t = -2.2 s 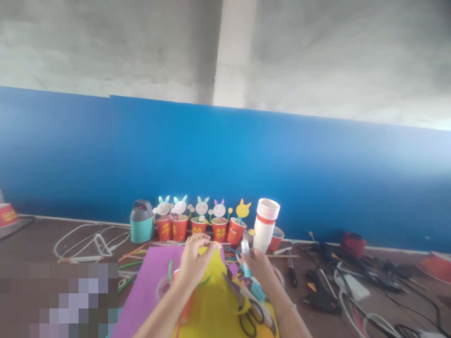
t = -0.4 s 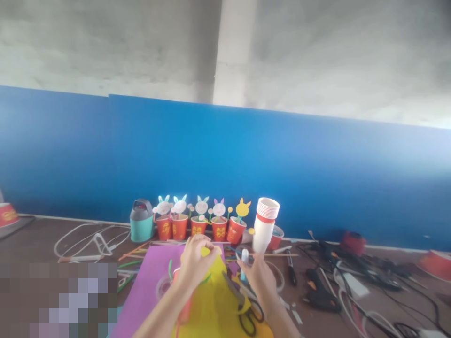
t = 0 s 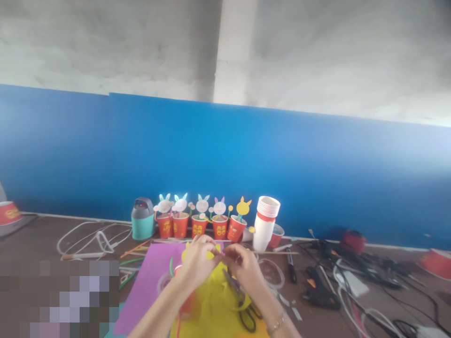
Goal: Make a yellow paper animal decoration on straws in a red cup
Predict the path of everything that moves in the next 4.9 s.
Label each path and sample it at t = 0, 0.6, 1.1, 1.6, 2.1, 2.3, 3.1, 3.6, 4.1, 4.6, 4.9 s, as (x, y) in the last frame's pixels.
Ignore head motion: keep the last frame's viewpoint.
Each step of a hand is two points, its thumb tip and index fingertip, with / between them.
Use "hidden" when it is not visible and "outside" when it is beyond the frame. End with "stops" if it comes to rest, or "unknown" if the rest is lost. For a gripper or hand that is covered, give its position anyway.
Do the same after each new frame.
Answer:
red cup with yellow paper animal on straws: (186, 297) (185, 290) (223, 306) (229, 304) (231, 304) (231, 303) (232, 304) (233, 304) (237, 305) (238, 302) (238, 296)
blue and white glue stick: (254, 262) (275, 266) stops
small yellow paper ear: (220, 252) (234, 249) (237, 244) (236, 245) (235, 245) (235, 245) (236, 246) (236, 245) (239, 246) (241, 246) (234, 236)
left hand: (218, 253)/(218, 258) (194, 249)/(191, 240) (223, 255)/(224, 253) (223, 255)/(221, 253) (223, 255)/(221, 254) (223, 255)/(221, 254) (225, 256)/(222, 255) (226, 256)/(221, 254) (228, 258)/(223, 256) (230, 261)/(223, 264) (226, 252)/(219, 255)
right hand: (223, 256)/(221, 254) (235, 248)/(233, 248) (236, 243)/(237, 244) (233, 245)/(235, 248) (233, 247)/(235, 248) (233, 247)/(234, 248) (230, 251)/(235, 246) (232, 251)/(234, 241) unknown

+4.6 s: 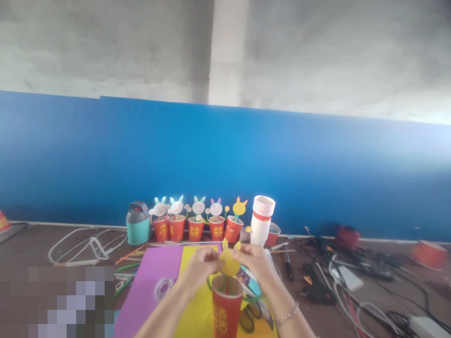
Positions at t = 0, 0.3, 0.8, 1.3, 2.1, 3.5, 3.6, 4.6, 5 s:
red cup with yellow paper animal on straws: (227, 302) (226, 296) (223, 276) (219, 258) (221, 265) hidden hidden (183, 264) (183, 264)
small yellow paper ear: (237, 246) (230, 236) (217, 223) (220, 212) (231, 218) hidden hidden hidden hidden
yellow paper scrap with cut-out holes: hidden hidden (232, 300) (232, 300) (232, 300) (215, 295) (215, 295) (221, 275) (220, 274)
left hand: (226, 262)/(220, 265) (223, 252)/(216, 257) (211, 240)/(207, 244) (221, 253)/(219, 237) (225, 266)/(224, 235) unknown
right hand: (228, 251)/(232, 258) (235, 241)/(231, 243) (228, 286)/(216, 258) (231, 252)/(224, 239) (233, 244)/(232, 243) (226, 314)/(216, 308) (226, 315)/(217, 308) (227, 282)/(227, 280) (229, 281)/(225, 279)

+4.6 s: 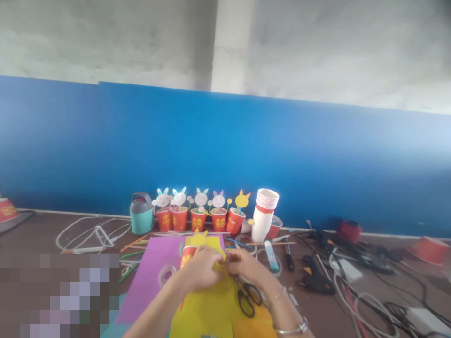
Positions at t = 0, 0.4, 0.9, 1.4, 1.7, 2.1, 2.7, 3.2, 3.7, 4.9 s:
blue and white glue stick: (271, 255) (271, 255) (271, 255) (271, 255) (271, 251) (271, 246) (238, 242) (235, 244) (235, 242) (242, 236)
small yellow paper circle: hidden (225, 259) (233, 243) (225, 243) (220, 237) stops
yellow paper scrap with cut-out holes: (223, 265) (222, 264) (230, 263) (234, 279) stops
left hand: (220, 273)/(226, 270) (218, 264)/(222, 267) (223, 260)/(223, 264) (226, 240)/(227, 243) (223, 239)/(221, 238) (220, 242)/(219, 238) (222, 243)/(221, 237) (226, 245)/(226, 239) (225, 240)/(228, 236) (220, 236)/(218, 242)
right hand: (229, 270)/(229, 269) (231, 270)/(227, 268) (236, 245)/(237, 248) (230, 245)/(226, 248) (250, 237)/(247, 237) (269, 250)/(272, 249) (238, 248)/(237, 243) (238, 251)/(235, 244) (240, 246)/(234, 241) (242, 242)/(239, 234)

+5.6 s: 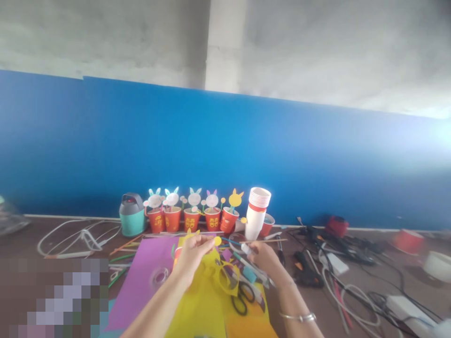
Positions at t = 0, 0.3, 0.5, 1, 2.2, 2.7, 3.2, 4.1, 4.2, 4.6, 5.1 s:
blue and white glue stick: (248, 250) (248, 248) (243, 243) (239, 238) (236, 245) stops
thin white tape roll: hidden hidden hidden hidden (261, 258) (258, 253) (231, 241) (227, 236) (227, 235) (223, 240) (256, 253)
left hand: (216, 240)/(215, 243) (214, 239)/(213, 243) (214, 238)/(213, 244) (215, 237)/(213, 242) (215, 237)/(213, 242) (217, 240)/(216, 243) (231, 262)/(233, 267) (224, 251)/(226, 259) (222, 251)/(226, 259) (217, 252)/(224, 260) (218, 243)/(212, 249)
right hand: (252, 257)/(247, 250) (250, 253)/(247, 250) (243, 246)/(242, 244) (236, 241)/(235, 234) (254, 247)/(254, 242) (252, 249)/(256, 257) (233, 245)/(238, 250) (225, 244)/(225, 259) (225, 245)/(226, 262) (221, 244)/(230, 263) (250, 250)/(253, 259)

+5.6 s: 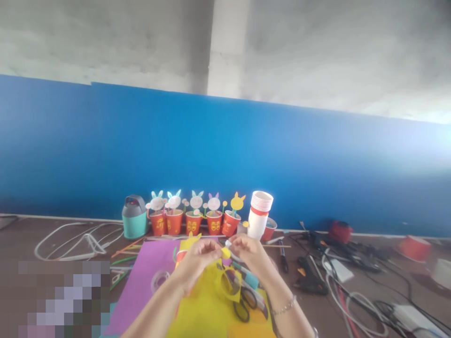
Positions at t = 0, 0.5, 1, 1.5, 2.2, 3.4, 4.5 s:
right hand: (230, 246)/(231, 251) (230, 243)/(231, 250) (228, 245)/(230, 253) (229, 247)/(230, 253) (226, 248)/(224, 246) (224, 243)/(225, 255) (223, 247)/(219, 256)

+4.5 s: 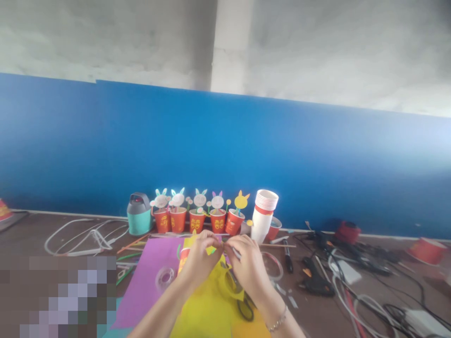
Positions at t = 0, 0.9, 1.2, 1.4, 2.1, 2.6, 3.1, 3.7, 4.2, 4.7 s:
red cup with yellow paper animal on straws: (184, 259) (184, 259) (184, 259) (184, 259) (184, 259) (184, 259) (184, 259) (192, 269) (197, 260) (207, 248)
small yellow paper circle: hidden hidden hidden hidden hidden (223, 243) (224, 245) (230, 241) (226, 245) (232, 236)
left hand: (222, 247)/(224, 253) (223, 250)/(225, 256) (223, 248)/(224, 256) (222, 249)/(224, 257) (220, 250)/(221, 257) (218, 245)/(219, 253) (217, 250)/(222, 254) (203, 236)/(199, 236) (203, 251)/(188, 227) (217, 239)/(188, 215)
right hand: (227, 246)/(223, 254) (227, 247)/(226, 256) (227, 245)/(225, 255) (228, 246)/(226, 256) (229, 248)/(225, 255) (242, 237)/(241, 248) (228, 239)/(232, 255) (231, 240)/(234, 250) (225, 243)/(230, 254) (233, 234)/(235, 244)

